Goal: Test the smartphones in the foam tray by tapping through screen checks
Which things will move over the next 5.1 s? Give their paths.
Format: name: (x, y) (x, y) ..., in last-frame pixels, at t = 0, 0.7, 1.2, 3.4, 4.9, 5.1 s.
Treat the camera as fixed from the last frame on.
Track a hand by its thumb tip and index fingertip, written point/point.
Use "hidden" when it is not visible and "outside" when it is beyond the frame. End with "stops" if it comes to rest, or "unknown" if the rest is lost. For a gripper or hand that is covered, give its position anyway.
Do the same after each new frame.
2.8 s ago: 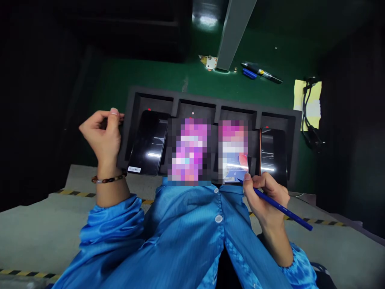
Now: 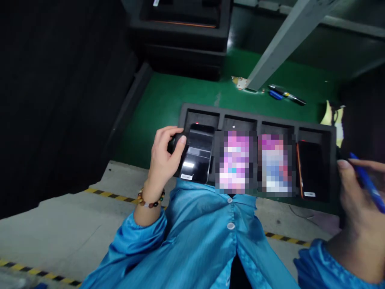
long blue stylus pen: (369, 185) (352, 172) stops
left hand: (183, 138)/(183, 131) (214, 142)/(212, 128) (210, 139)/(206, 127) (211, 157)/(217, 147) (172, 142)/(176, 155) (168, 131)/(172, 131)
right hand: (336, 163)/(350, 160) (301, 167)/(315, 156) (300, 164)/(311, 156) (377, 203)/(316, 162) (347, 187)/(297, 165) (373, 200)/(323, 176)

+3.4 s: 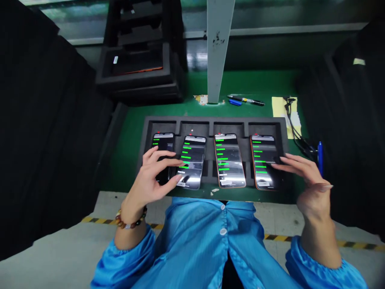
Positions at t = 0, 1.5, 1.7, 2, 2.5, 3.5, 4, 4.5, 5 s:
left hand: (179, 174)/(182, 164) (137, 169)/(145, 179) (135, 160)/(142, 158) (149, 153)/(150, 144) (148, 154)/(149, 145) (155, 170)/(145, 148) (163, 162)/(157, 142) (218, 154)/(221, 136) (217, 164)/(223, 148)
right hand: (327, 191)/(280, 158) (286, 182)/(253, 166) (322, 189)/(284, 172) (310, 193)/(281, 174) (300, 202)/(272, 184) (220, 195)/(204, 180) (278, 154)/(265, 143) (266, 141)/(253, 134) (267, 155)/(254, 145)

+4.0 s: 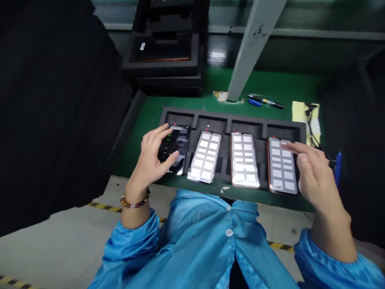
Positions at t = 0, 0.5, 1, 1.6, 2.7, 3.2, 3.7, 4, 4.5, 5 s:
left hand: (180, 153)/(176, 132) (235, 151)/(240, 134) (233, 162)/(240, 146) (229, 187)/(241, 173) (244, 201)/(259, 193) (253, 191)/(266, 184) (253, 166)/(262, 158) (251, 153)/(260, 142) (248, 146)/(252, 133) (236, 146)/(241, 134)
right hand: (300, 158)/(285, 146) (287, 144)/(272, 136) (287, 158)/(272, 147) (290, 190)/(275, 174) (314, 210)/(300, 193) (318, 202)/(304, 185) (314, 171)/(299, 156) (310, 157)/(296, 144) (298, 150)/(285, 138) (295, 148)/(281, 137)

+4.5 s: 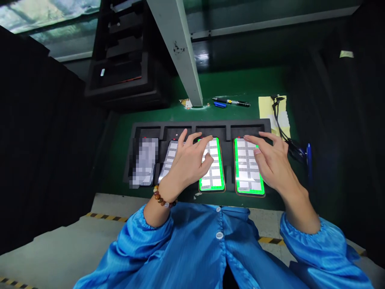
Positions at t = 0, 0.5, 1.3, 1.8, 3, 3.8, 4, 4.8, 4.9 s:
left hand: (208, 153)/(214, 139) (197, 155)/(203, 141) (204, 177)/(214, 161) (200, 200)/(217, 185) (213, 195)/(223, 183) (200, 180)/(209, 167) (195, 179)/(203, 166) (208, 173)/(217, 161) (214, 173)/(223, 160)
right hand: (257, 150)/(247, 139) (253, 149)/(242, 138) (259, 170)/(247, 157) (266, 198)/(251, 181) (275, 200)/(261, 182) (257, 181)/(244, 163) (251, 176)/(239, 160) (264, 169)/(250, 153) (272, 170)/(258, 153)

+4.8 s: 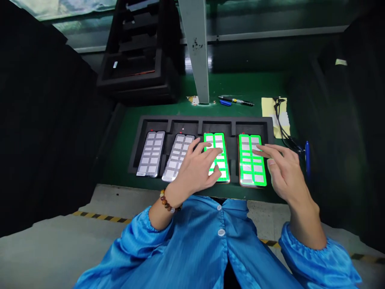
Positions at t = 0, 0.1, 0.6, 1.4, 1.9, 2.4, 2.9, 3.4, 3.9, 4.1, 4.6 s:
black foam tray with four smartphones: (199, 150) (199, 150) (199, 150) (199, 150) (199, 151) (204, 152) (209, 150) stops
left hand: (215, 164)/(223, 153) (220, 164)/(229, 152) (215, 167)/(225, 159) (206, 153)/(213, 142) (135, 150)/(133, 144) (144, 133)/(147, 126) (148, 149)/(157, 140) (148, 173)/(157, 166) (147, 189)/(156, 185) (150, 189)/(158, 185) (163, 188)/(173, 181)
right hand: (268, 160)/(255, 147) (275, 161)/(262, 147) (273, 160)/(260, 147) (274, 150)/(262, 138) (275, 158)/(276, 141) (197, 147)/(189, 138) (188, 149)/(182, 141) (189, 174)/(178, 164) (190, 192)/(176, 183) (191, 194)/(175, 185) (209, 194)/(196, 184)

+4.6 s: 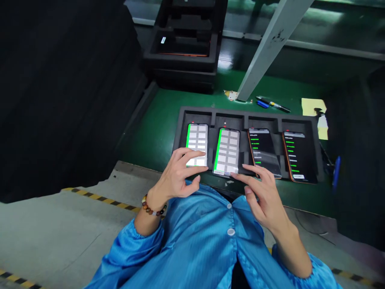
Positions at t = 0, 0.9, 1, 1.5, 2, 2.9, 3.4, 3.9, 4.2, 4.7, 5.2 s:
left hand: (196, 175)/(208, 170) (195, 148)/(208, 143) (195, 144)/(207, 138) (192, 133)/(203, 126) (182, 131)/(190, 126) (189, 134)/(194, 127) (191, 144)/(199, 137) (189, 169)/(198, 162) (190, 176)/(198, 170) (188, 168)/(197, 160) (181, 166)/(190, 159)
right hand: (247, 189)/(234, 177) (248, 156)/(237, 144) (248, 152)/(237, 140) (240, 141)/(231, 130) (233, 139)/(226, 131) (227, 137)/(222, 130) (235, 150)/(227, 139) (234, 178)/(224, 163) (235, 188)/(223, 172) (229, 178)/(216, 161) (242, 175)/(230, 162)

